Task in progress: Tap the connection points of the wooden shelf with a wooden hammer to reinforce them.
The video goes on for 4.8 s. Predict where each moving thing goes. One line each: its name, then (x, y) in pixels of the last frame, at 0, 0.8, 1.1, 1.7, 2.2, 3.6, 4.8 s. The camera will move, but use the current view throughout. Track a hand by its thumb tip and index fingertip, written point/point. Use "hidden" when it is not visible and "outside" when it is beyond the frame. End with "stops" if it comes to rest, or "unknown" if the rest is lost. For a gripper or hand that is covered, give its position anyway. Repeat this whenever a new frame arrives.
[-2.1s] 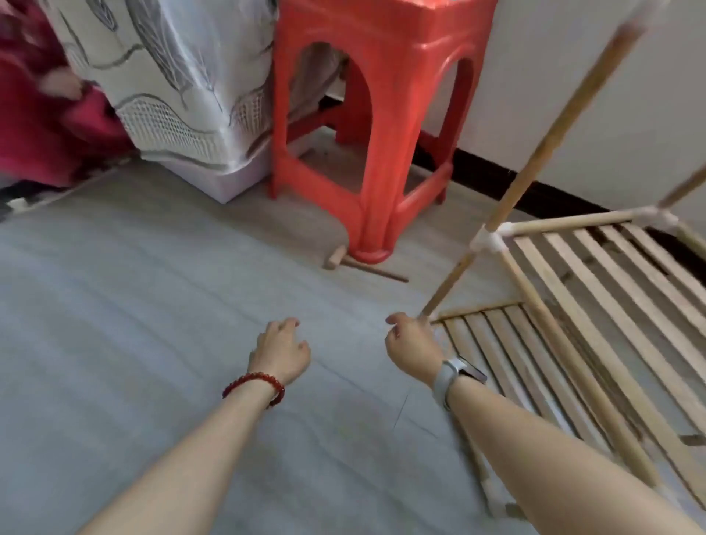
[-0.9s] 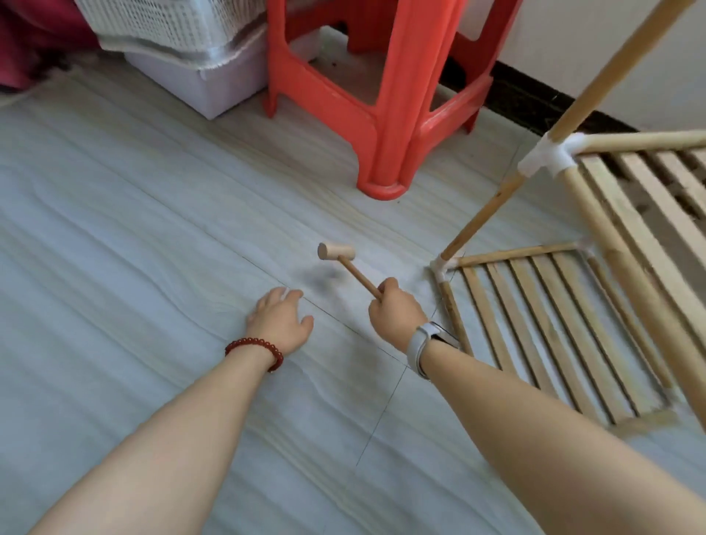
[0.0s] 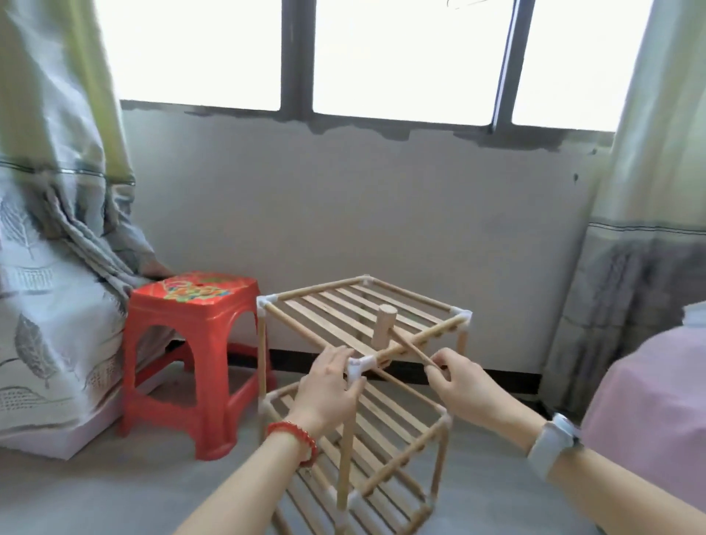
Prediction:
small wooden mallet: (393, 333) (364, 338) (373, 312) (376, 316) (385, 284) (370, 316) (434, 338)
three-tier slatted wooden shelf: (364, 408) (361, 408) (359, 411) (361, 419) (364, 421) (364, 422) (340, 420)
left hand: (363, 369)/(355, 340) (367, 367)/(363, 337) (366, 366)/(357, 331) (367, 377)/(350, 335) (361, 376)/(352, 338) (354, 385)/(346, 342) (257, 367)/(280, 355)
right hand: (425, 362)/(420, 366) (358, 330)/(367, 328) (364, 323)/(370, 311) (362, 318)/(371, 314) (376, 273)/(387, 279) (357, 306)/(371, 308) (433, 313)/(433, 323)

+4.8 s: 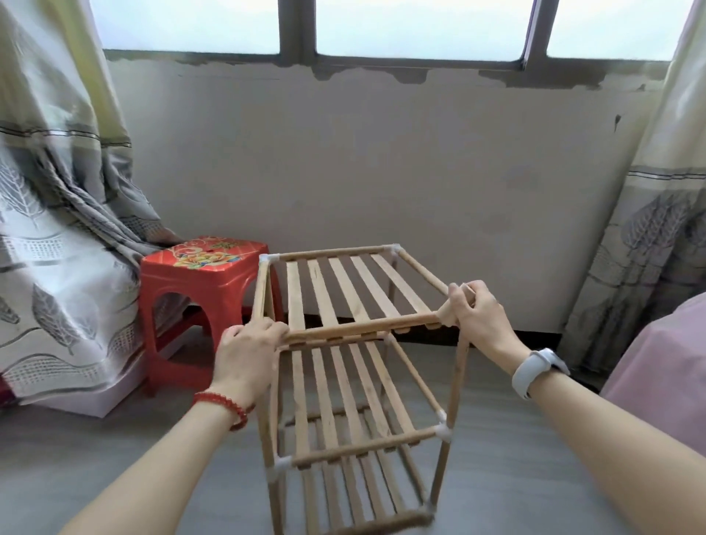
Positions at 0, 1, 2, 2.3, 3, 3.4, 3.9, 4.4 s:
small wooden mallet: (452, 309) (452, 315) (441, 282) (453, 271) (460, 247) (437, 320) (478, 340) (382, 336)
three-tier slatted wooden shelf: (353, 386) (314, 389) (311, 392) (308, 386) (309, 383) (304, 394) (311, 392) (279, 436)
left hand: (264, 344)/(287, 331) (400, 343)/(406, 338) (401, 342)/(402, 340) (399, 345)/(401, 340) (394, 345)/(399, 335) (384, 345)/(395, 332) (422, 336)/(414, 348) (215, 382)/(226, 369)
right hand: (451, 282)/(451, 293) (434, 311)/(448, 311) (433, 270)/(448, 271) (443, 258)/(455, 261) (443, 246)/(457, 252) (420, 316)/(433, 320) (479, 315)/(481, 328) (382, 308)/(382, 317)

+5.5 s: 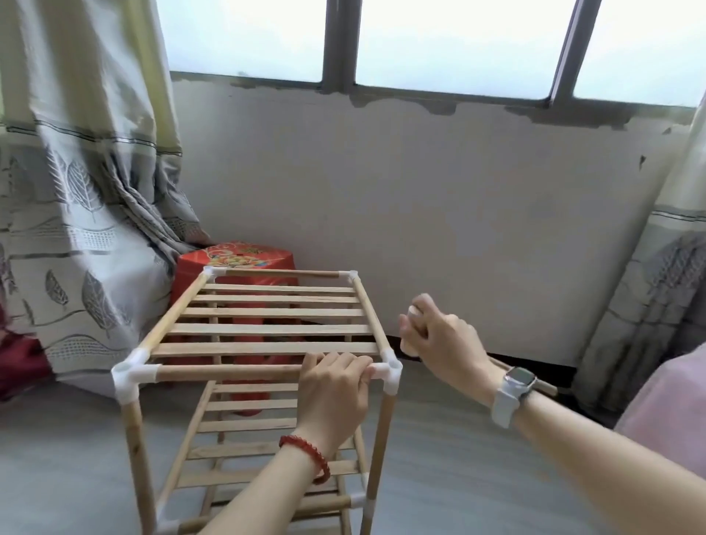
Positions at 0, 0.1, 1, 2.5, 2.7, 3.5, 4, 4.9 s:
small wooden mallet: (415, 322) (443, 263) (395, 338) (177, 331) (247, 318) (473, 322) (421, 339) (369, 297)
three-tier slatted wooden shelf: (270, 414) (268, 414) (256, 418) (261, 423) (259, 423) (299, 380) (294, 412) (208, 429)
left hand: (368, 368)/(368, 373) (369, 367)/(369, 372) (339, 381)/(345, 373) (187, 393)/(195, 397) (186, 379)/(175, 345) (413, 343)/(387, 318) (334, 382)/(360, 358) (300, 357)/(301, 353)
right hand: (400, 313)/(418, 316) (449, 237)/(461, 247) (382, 335)/(396, 340) (155, 339)/(180, 335) (224, 315)/(242, 310) (467, 301)/(475, 313) (417, 315)/(423, 326) (354, 291)/(372, 299)

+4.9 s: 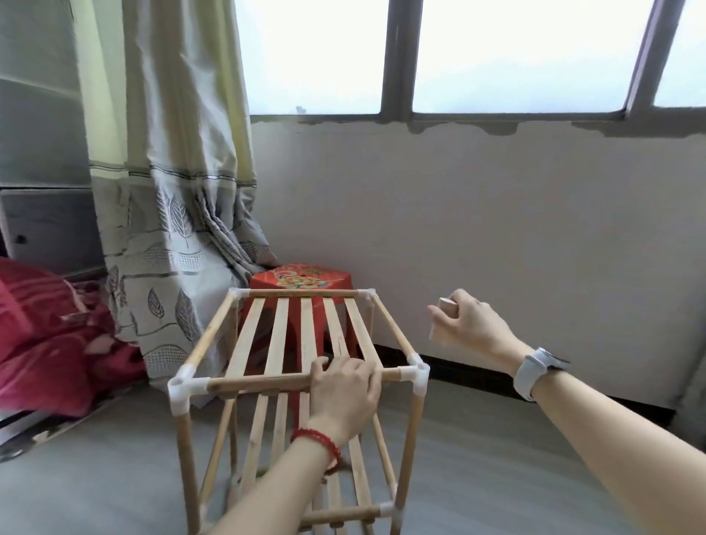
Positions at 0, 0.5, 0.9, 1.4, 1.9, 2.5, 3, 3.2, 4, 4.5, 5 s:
small wooden mallet: (445, 312) (453, 288) (467, 264) (431, 350) (425, 308) (251, 345) (180, 302) (211, 342) (397, 430) (464, 410) (413, 388)
three-tier slatted wooden shelf: (303, 425) (307, 409) (304, 414) (304, 419) (312, 415) (291, 435) (263, 426) (274, 425) (364, 411) (371, 381) (338, 421)
left hand: (380, 366)/(378, 363) (391, 356)/(379, 371) (389, 355)/(377, 371) (390, 365)/(379, 376) (363, 369)/(367, 367) (208, 388)/(189, 359) (196, 399)/(205, 391) (196, 408)/(203, 409) (366, 360)/(366, 370) (366, 327)/(366, 339) (284, 383)/(290, 389)
right hand: (430, 306)/(447, 314) (444, 275)/(458, 280) (461, 251)/(474, 261) (415, 345)/(429, 352) (415, 295)/(429, 303) (231, 339)/(253, 344) (160, 298)/(188, 297) (192, 340)/(213, 338) (380, 431)/(379, 420) (394, 394)/(394, 397) (357, 401)/(355, 403)

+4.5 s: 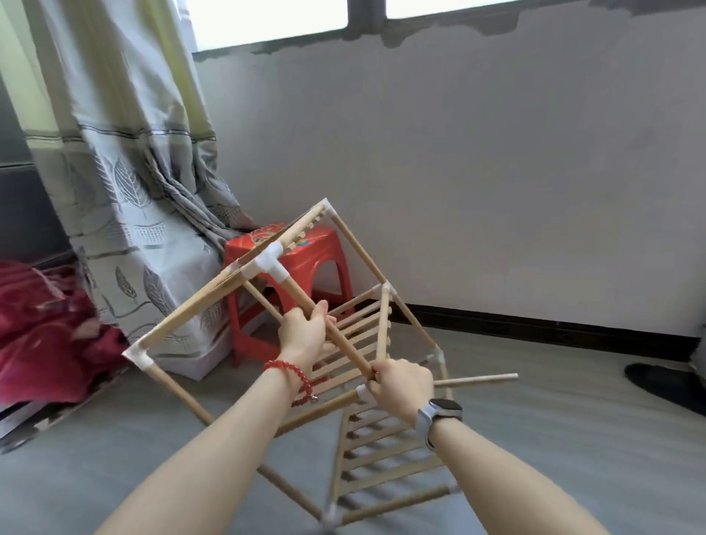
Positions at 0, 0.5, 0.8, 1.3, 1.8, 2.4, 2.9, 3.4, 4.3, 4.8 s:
small wooden mallet: (447, 383) (387, 363) (406, 404) (543, 422) (505, 453) (626, 468) (622, 425) (676, 428) (404, 404) (359, 407)
three-tier slatted wooden shelf: (331, 364) (294, 413) (321, 433) (418, 416) (449, 397) (456, 403) (457, 403) (458, 396) (448, 412) (414, 409)
left hand: (321, 300)/(325, 313) (230, 376)/(241, 380) (258, 459)/(280, 468) (371, 439)/(376, 446) (400, 442)/(401, 422) (547, 475)/(518, 467) (551, 486)/(525, 478) (545, 485)/(513, 474) (388, 464)/(383, 449) (380, 465)/(379, 462)
right hand: (364, 373)/(366, 374) (322, 384)/(323, 385) (339, 430)/(346, 429) (465, 414)/(460, 410) (502, 418)/(515, 408) (614, 438)/(630, 454) (601, 406)/(622, 416) (656, 411)/(672, 421) (385, 401)/(406, 401) (346, 400)/(363, 396)

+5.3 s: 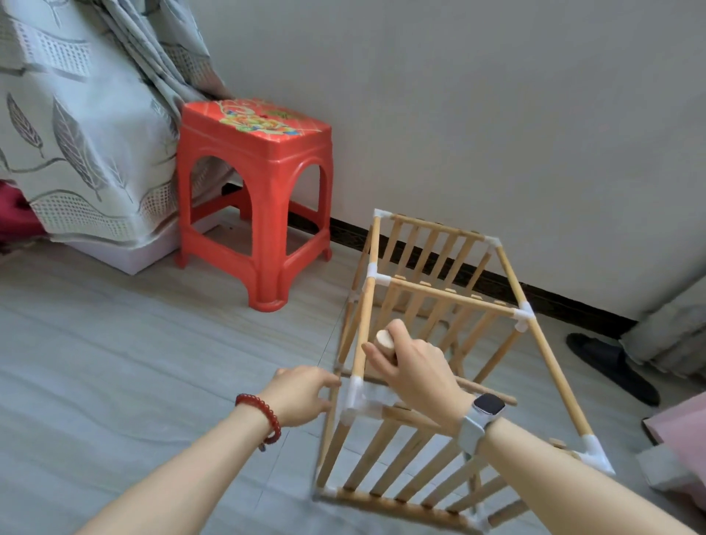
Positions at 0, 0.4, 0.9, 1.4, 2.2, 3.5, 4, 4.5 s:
small wooden mallet: (384, 345) (419, 256) (388, 250) (396, 213) (495, 270) (500, 287) (543, 297) (502, 356)
three-tier slatted wooden shelf: (441, 353) (431, 320) (440, 314) (441, 302) (440, 302) (455, 303) (470, 327) (554, 366)
left hand: (336, 391)/(345, 373) (380, 290)/(371, 291) (375, 284)/(364, 296) (374, 285)/(366, 299) (460, 284)/(456, 267) (441, 295)/(431, 292) (469, 318)/(461, 308) (436, 343)/(421, 346)
right hand: (364, 340)/(387, 339) (403, 254)/(415, 255) (378, 244)/(391, 249) (384, 217)/(397, 217) (485, 266)/(493, 265) (491, 283)/(498, 290) (532, 290)/(537, 294) (494, 357)/(502, 347)

